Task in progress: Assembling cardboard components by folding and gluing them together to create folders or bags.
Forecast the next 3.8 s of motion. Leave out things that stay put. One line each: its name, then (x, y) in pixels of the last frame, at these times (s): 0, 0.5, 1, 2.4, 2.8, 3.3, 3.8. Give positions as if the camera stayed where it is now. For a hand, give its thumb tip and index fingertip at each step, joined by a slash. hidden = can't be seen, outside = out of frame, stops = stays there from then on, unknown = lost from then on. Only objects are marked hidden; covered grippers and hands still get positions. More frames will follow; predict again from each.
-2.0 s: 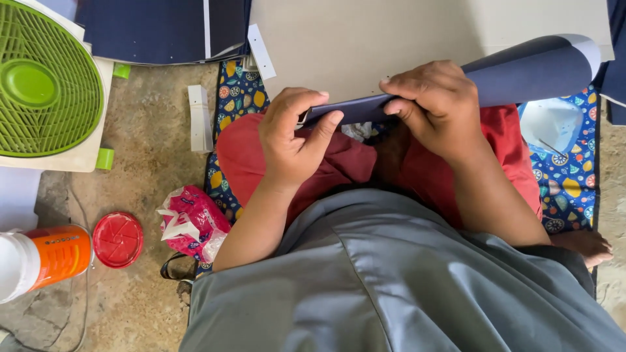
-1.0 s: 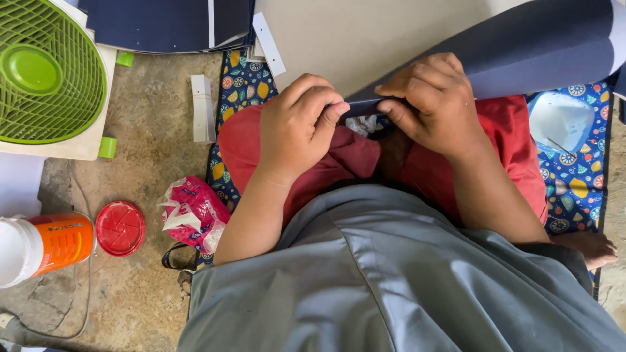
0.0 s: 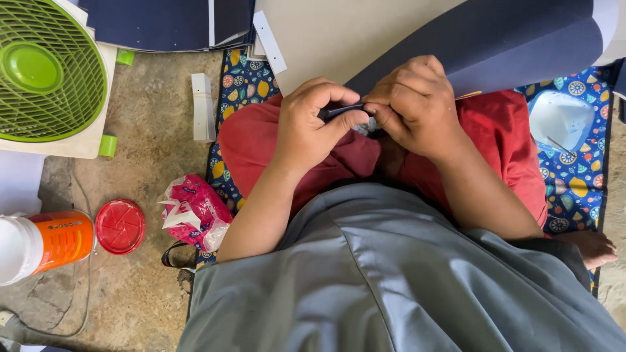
navy POLO cardboard bag sheet with grey backing: (401, 41) (388, 58) (375, 67) (406, 85) (416, 89) (420, 78) (379, 78)
left hand: (368, 117)/(352, 101) (304, 133)/(295, 125) (274, 141)/(261, 140) (317, 146)/(321, 145) (321, 147)/(320, 146) (344, 142)/(345, 140) (360, 160)/(360, 161)
right hand: (365, 103)/(372, 103) (405, 128)/(408, 84) (390, 128)/(397, 108) (470, 130)/(491, 127) (576, 125)/(601, 122) outside outside

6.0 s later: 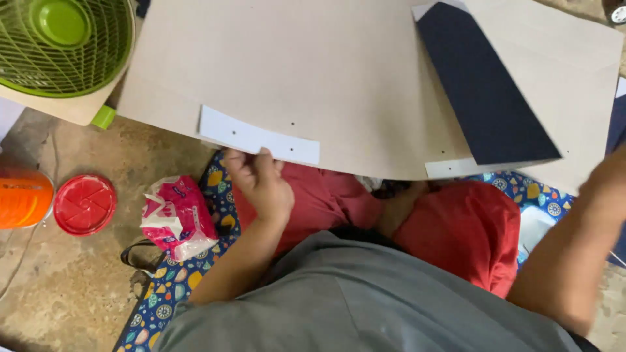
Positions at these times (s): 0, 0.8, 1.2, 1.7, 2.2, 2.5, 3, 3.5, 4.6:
navy POLO cardboard bag sheet with grey backing: (362, 83) (334, 109) (393, 115) (403, 108) (408, 107) (418, 109) (423, 113) (424, 115) (408, 108)
left hand: (265, 147)/(246, 140) (251, 99)/(229, 86) (238, 95)/(234, 86) (248, 85)/(247, 77) (357, 148)/(365, 93) (387, 162)/(412, 127) (386, 156)/(407, 124) (387, 155)/(401, 129) (386, 151)/(389, 139)
right hand: (622, 127)/(597, 120) (437, 185)/(426, 193) (570, 127)/(586, 120) (562, 148)/(567, 136) (534, 152)/(533, 144) (535, 158)/(537, 152) (511, 188)/(526, 171) (509, 185)/(521, 175) (492, 169)/(502, 163)

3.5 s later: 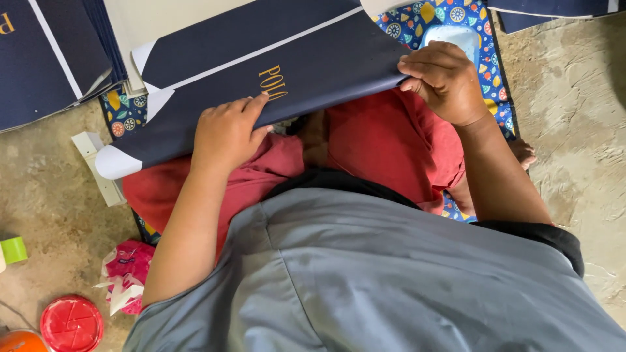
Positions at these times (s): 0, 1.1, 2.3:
navy POLO cardboard bag sheet with grey backing: (269, 66) (247, 71) (251, 78)
left hand: (267, 127)/(261, 93) (263, 125)/(261, 107) (288, 117)/(286, 117)
right hand: (396, 87)/(400, 70) (364, 84)/(367, 74) (292, 109)/(295, 110)

